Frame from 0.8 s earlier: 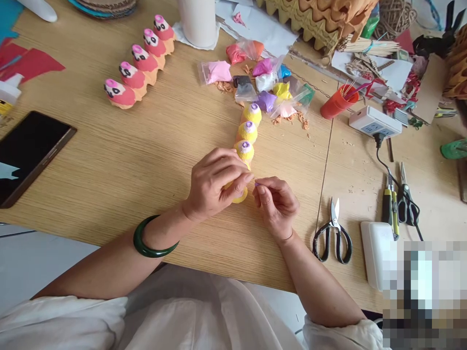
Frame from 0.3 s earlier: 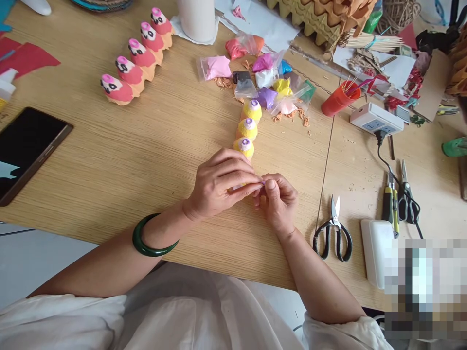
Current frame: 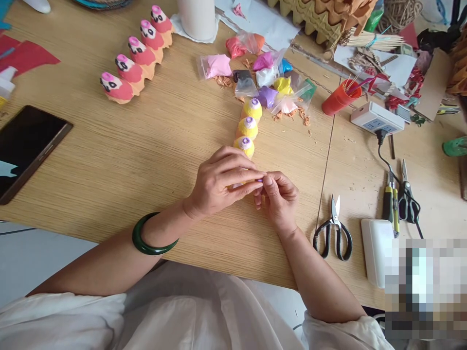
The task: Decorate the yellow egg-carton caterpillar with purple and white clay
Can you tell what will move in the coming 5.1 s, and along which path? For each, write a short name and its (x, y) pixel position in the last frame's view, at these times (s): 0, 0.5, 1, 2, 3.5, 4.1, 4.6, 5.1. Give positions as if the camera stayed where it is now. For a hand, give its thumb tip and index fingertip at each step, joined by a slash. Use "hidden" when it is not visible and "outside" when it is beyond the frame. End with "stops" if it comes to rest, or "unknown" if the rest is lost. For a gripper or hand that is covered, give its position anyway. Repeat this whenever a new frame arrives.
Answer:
left hand: (262, 181)/(265, 174) (261, 181)/(261, 178) (262, 182)/(261, 179) (263, 186)/(251, 188) (267, 186)/(262, 177) (260, 179)/(254, 180) (260, 175)/(253, 180) (261, 181)/(270, 173)
right hand: (265, 176)/(258, 184) (265, 176)/(258, 187) (264, 176)/(257, 187) (253, 190)/(251, 186) (265, 173)/(262, 194) (265, 176)/(256, 190) (268, 173)/(256, 191) (266, 176)/(259, 190)

